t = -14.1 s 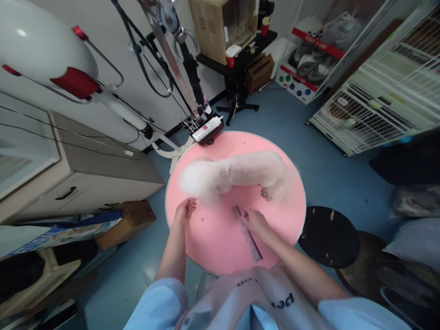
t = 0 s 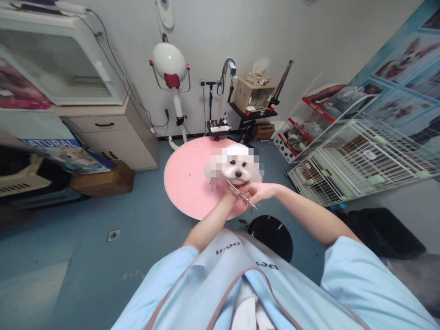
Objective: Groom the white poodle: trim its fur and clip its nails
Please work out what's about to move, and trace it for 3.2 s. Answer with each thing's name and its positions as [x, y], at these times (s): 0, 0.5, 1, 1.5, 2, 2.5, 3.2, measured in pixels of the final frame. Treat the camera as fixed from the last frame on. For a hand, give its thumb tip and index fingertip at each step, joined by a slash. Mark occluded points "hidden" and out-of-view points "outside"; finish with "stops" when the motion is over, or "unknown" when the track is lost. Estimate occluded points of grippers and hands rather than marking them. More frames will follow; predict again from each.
silver grooming scissors: [241, 193] [234, 192] [236, 213] [253, 207] [242, 190] [239, 179] hidden
white poodle: hidden [236, 167] [237, 166] [243, 165] [248, 163] [247, 161] [249, 158]
right hand: [249, 209]/[243, 205] [246, 210]/[239, 206] [247, 234]/[246, 230] [244, 212]/[243, 214] [229, 200]/[234, 194] [232, 188]/[233, 183] unknown

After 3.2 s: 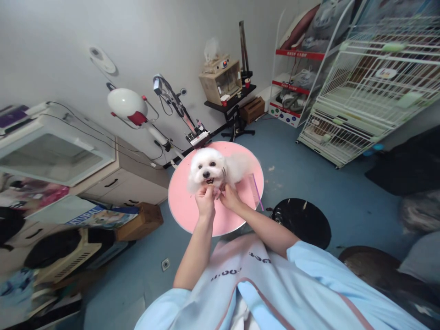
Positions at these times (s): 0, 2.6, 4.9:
left hand: [214, 186]/[212, 192] [216, 197]/[217, 201] unknown

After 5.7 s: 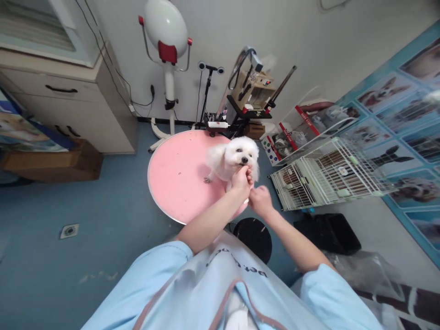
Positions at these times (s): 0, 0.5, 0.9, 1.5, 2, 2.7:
purple grooming comb: hidden [236, 215] [204, 202] [197, 200] stops
silver grooming scissors: hidden hidden hidden [236, 198] [243, 188] [240, 180]
left hand: [249, 166]/[250, 165] [248, 165]/[247, 168] [241, 177]/[240, 181] [244, 170]/[247, 178] [245, 168]/[246, 175] [250, 171]/[251, 178]
right hand: [246, 199]/[245, 199] [248, 200]/[246, 198] [218, 210]/[219, 214] [242, 206]/[239, 204] [251, 199]/[248, 197] [245, 198]/[244, 193]

